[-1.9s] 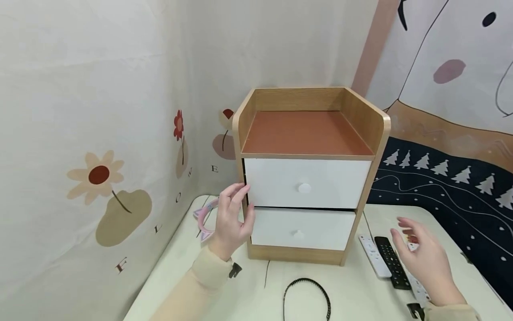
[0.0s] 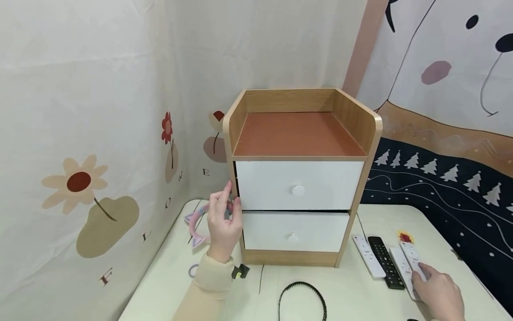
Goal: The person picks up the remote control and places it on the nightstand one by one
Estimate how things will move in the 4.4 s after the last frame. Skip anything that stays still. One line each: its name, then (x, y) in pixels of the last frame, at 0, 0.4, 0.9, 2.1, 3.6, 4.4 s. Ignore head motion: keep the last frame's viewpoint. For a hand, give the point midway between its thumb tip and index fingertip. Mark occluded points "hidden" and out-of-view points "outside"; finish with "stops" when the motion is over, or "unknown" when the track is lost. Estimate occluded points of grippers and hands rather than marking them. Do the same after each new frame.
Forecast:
white remote control with red button: (414, 261) (415, 262) (411, 249) (351, 196) (297, 146) (274, 136)
right hand: (416, 275) (415, 275) (408, 258) (355, 218) (297, 158) (269, 142)

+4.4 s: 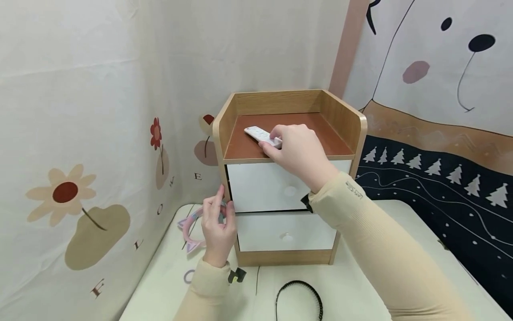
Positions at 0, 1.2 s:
white remote control with red button: (264, 137) (251, 131)
right hand: (260, 143) (243, 137)

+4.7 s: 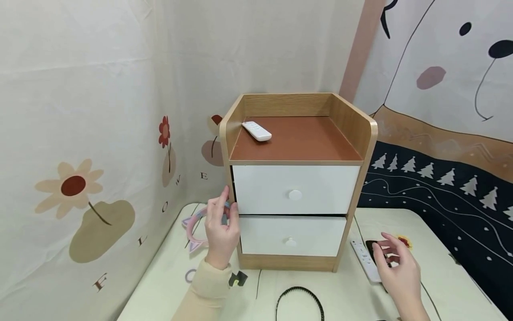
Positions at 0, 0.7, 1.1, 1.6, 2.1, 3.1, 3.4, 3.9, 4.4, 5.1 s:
white remote control: (402, 273) (402, 273) (397, 267) (398, 267) (398, 267) (386, 253) (381, 243) (363, 229) (336, 185) (314, 151)
right hand: (372, 240) (383, 259) (389, 266) (397, 275) (398, 278) (383, 257) (376, 247) (360, 239) (335, 200) (317, 161)

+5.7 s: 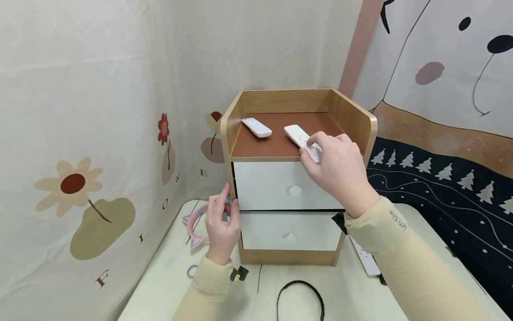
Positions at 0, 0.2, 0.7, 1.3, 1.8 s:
white remote control: (303, 143) (299, 139) (288, 131) (275, 125) (270, 123)
right hand: (301, 149) (296, 145) (285, 139) (270, 132) (265, 128)

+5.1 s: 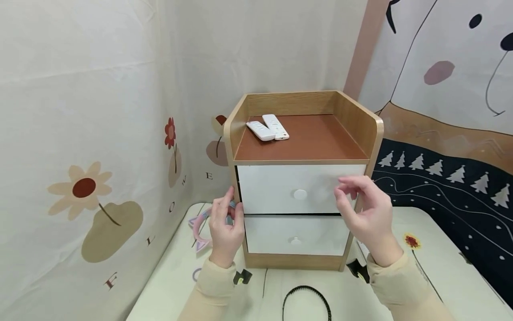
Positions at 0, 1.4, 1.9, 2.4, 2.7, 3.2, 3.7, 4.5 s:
right hand: (333, 187) (371, 243) (374, 252) (375, 259) (382, 262) (382, 265) (382, 266) (385, 261)

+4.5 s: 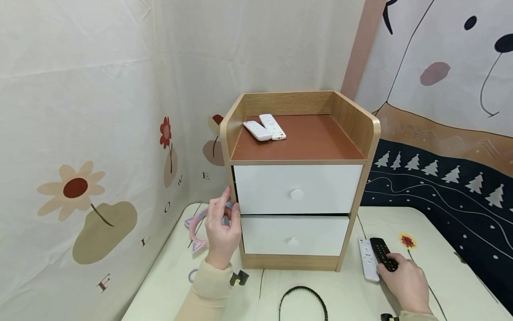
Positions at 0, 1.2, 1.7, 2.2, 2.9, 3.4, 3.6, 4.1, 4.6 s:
black remote control: (386, 257) (391, 231) (386, 219) (353, 184) (338, 162) (325, 152) (323, 150) (319, 144) (309, 139)
right hand: (381, 262) (384, 239) (381, 229) (350, 193) (336, 172) (325, 161) (323, 157) (318, 148) (307, 144)

